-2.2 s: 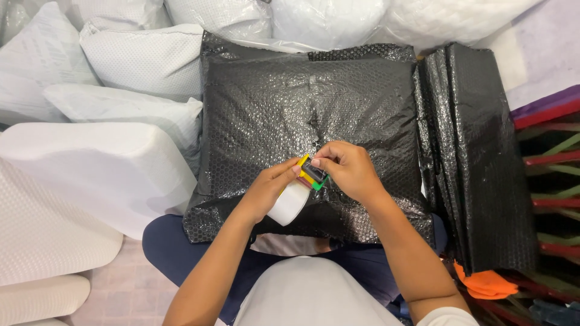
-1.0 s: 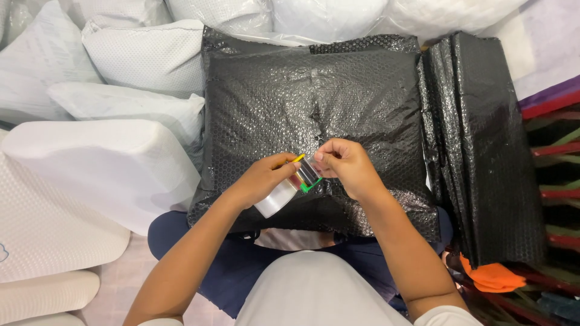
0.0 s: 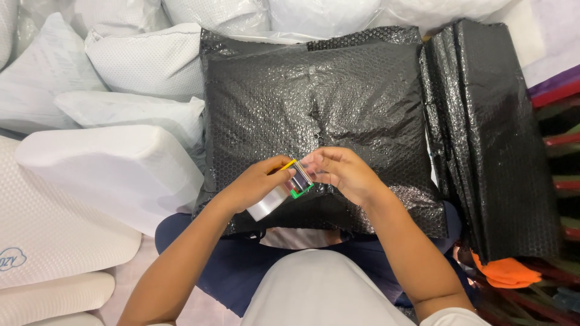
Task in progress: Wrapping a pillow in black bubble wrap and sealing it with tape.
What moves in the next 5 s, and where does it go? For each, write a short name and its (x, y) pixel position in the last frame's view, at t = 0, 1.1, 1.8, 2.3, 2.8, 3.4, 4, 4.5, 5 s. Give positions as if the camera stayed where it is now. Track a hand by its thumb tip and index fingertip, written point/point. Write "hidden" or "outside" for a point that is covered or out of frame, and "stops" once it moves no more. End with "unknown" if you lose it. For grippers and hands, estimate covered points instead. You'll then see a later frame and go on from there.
tape dispenser with clear tape roll: (279, 191) (277, 190) (272, 185) (280, 137) (302, 118) outside outside stops
small piece of clear tape: hidden hidden hidden hidden hidden hidden hidden (311, 175) (293, 180)
left hand: (290, 173)/(295, 172) (290, 171)/(296, 167) (286, 168)/(294, 164) (255, 105)/(273, 111) (246, 101)/(276, 93) (251, 98)/(263, 89) (294, 101)/(291, 82) (313, 176)/(311, 169) (281, 177)/(284, 179)
right hand: (315, 153)/(305, 160) (302, 164)/(302, 165) (296, 161)/(298, 164) (309, 157)/(309, 161) (324, 132)/(322, 133) outside (332, 55)/(343, 40) (315, 173)/(326, 152) (303, 207)/(320, 173)

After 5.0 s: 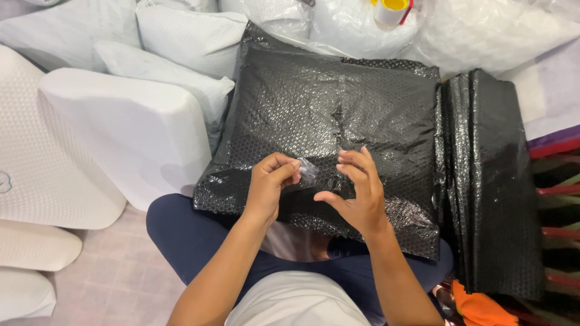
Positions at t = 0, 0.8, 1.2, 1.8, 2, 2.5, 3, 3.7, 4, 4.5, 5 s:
small piece of clear tape: (307, 169) (337, 166) (330, 216) (328, 219) (330, 221) (330, 212) (331, 211) (337, 206) (338, 204) (341, 203) (343, 193)
left hand: (297, 164)/(298, 166) (284, 184)/(283, 176) (301, 221)/(319, 220) (310, 219)/(309, 217) (307, 221)/(311, 214) (311, 226)/(309, 215) (314, 214)/(318, 209) (319, 206)/(320, 202) (322, 201)/(322, 198) (321, 196)/(324, 194) (317, 191)/(320, 191)
right hand: (312, 195)/(339, 166) (340, 166)/(344, 168) (333, 220)/(334, 216) (331, 241)/(329, 217) (333, 233)/(330, 221) (337, 217)/(331, 212) (339, 214)/(332, 210) (343, 208)/(341, 209) (342, 207)/(343, 207) (342, 207)/(345, 206) (342, 200)/(349, 193)

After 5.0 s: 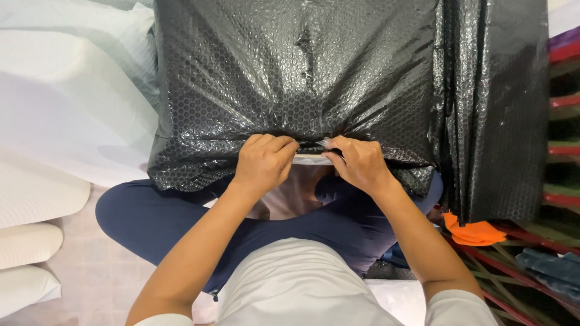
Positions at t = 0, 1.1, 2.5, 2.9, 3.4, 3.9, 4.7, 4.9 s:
pillow wrapped in black bubble wrap: (298, 63) (298, 62) (289, 65) (289, 66) stops
small piece of clear tape: (324, 143) (333, 140) (332, 155) (317, 151) (308, 150) stops
right hand: (325, 150)/(332, 142) (328, 144)/(333, 136) (327, 165)/(339, 156) (318, 149)/(319, 149) (313, 146)/(315, 143) (310, 148)/(311, 144) (311, 154)/(314, 142) (311, 154)/(313, 145)

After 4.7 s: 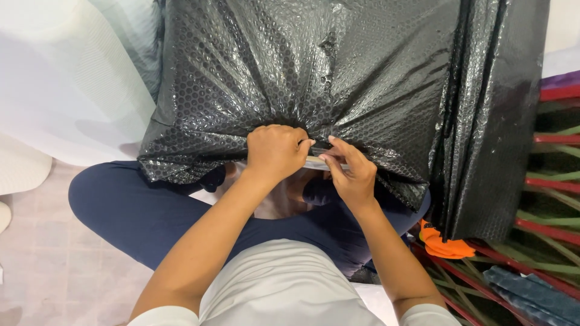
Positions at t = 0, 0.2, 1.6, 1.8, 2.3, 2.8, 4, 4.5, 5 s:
pillow wrapped in black bubble wrap: (310, 62) (311, 62) (305, 60) (307, 59) (316, 59) (338, 56) (358, 66) (370, 81) (366, 82)
small piece of clear tape: (320, 150) (320, 149) (325, 136) (323, 134) (322, 133) (327, 133) (345, 117) stops
left hand: (303, 141)/(302, 141) (303, 142)/(302, 142) (302, 139)/(303, 140) (303, 139)/(302, 138) (306, 141)/(304, 138) (315, 142)/(313, 133) (334, 139)/(323, 93) (331, 141)/(322, 96) (333, 141)/(323, 98)
right hand: (322, 152)/(328, 141) (321, 152)/(326, 143) (320, 141)/(344, 140) (327, 136)/(349, 141) (322, 137)/(346, 146) (328, 139)/(348, 142) (404, 186)/(409, 177) (436, 199)/(434, 190) (438, 168)/(445, 165)

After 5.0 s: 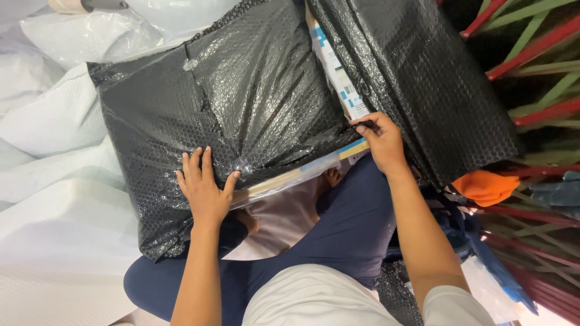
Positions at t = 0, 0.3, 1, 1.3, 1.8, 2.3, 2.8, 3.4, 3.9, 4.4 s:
pillow wrapped in black bubble wrap: (227, 118) (219, 118) (158, 121) (157, 116) (139, 129) (146, 121) (150, 115) (144, 119) (144, 119) (152, 120)
left hand: (240, 172)/(210, 149) (238, 172)/(206, 150) (145, 192)/(119, 171) (134, 235)/(120, 230) (124, 254)/(111, 236) (135, 243)/(134, 240) (135, 239)/(136, 239) (123, 220)/(119, 220) (123, 215)/(119, 212) (108, 214)/(114, 210)
right hand: (356, 129)/(357, 123) (339, 107)/(340, 103) (287, 140)/(281, 129) (176, 224)/(163, 222) (169, 212)/(163, 213) (189, 208)/(159, 204) (184, 201)/(171, 200) (160, 216)/(156, 209) (152, 216)/(151, 207) (176, 193)/(161, 173)

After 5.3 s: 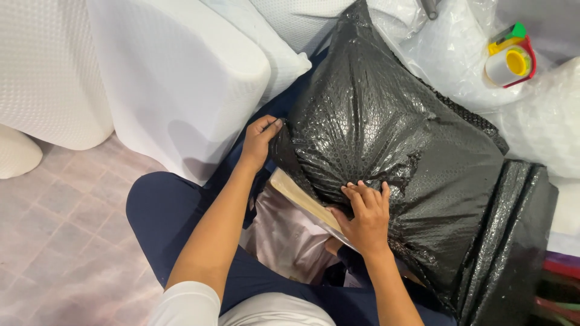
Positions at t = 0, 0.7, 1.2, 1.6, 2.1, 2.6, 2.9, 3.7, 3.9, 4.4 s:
pillow wrapped in black bubble wrap: (394, 156) (394, 154) (396, 152) (401, 148) (403, 149) (405, 151) (403, 153) (400, 156) (402, 158) (396, 169)
left hand: (279, 124)/(283, 131) (280, 115)/(287, 123) (275, 110)/(282, 117) (273, 156)/(266, 117) (277, 109)/(277, 116) (271, 131)/(271, 125) (277, 114)/(278, 127) (286, 113)/(285, 118) (292, 115)/(290, 119) (299, 110)/(295, 111)
right hand: (330, 207)/(342, 188) (327, 190)/(342, 189) (321, 188)/(344, 183) (327, 183)/(347, 183) (328, 183)/(348, 184) (330, 181)/(352, 184) (325, 185)/(348, 184) (332, 188)/(344, 188) stops

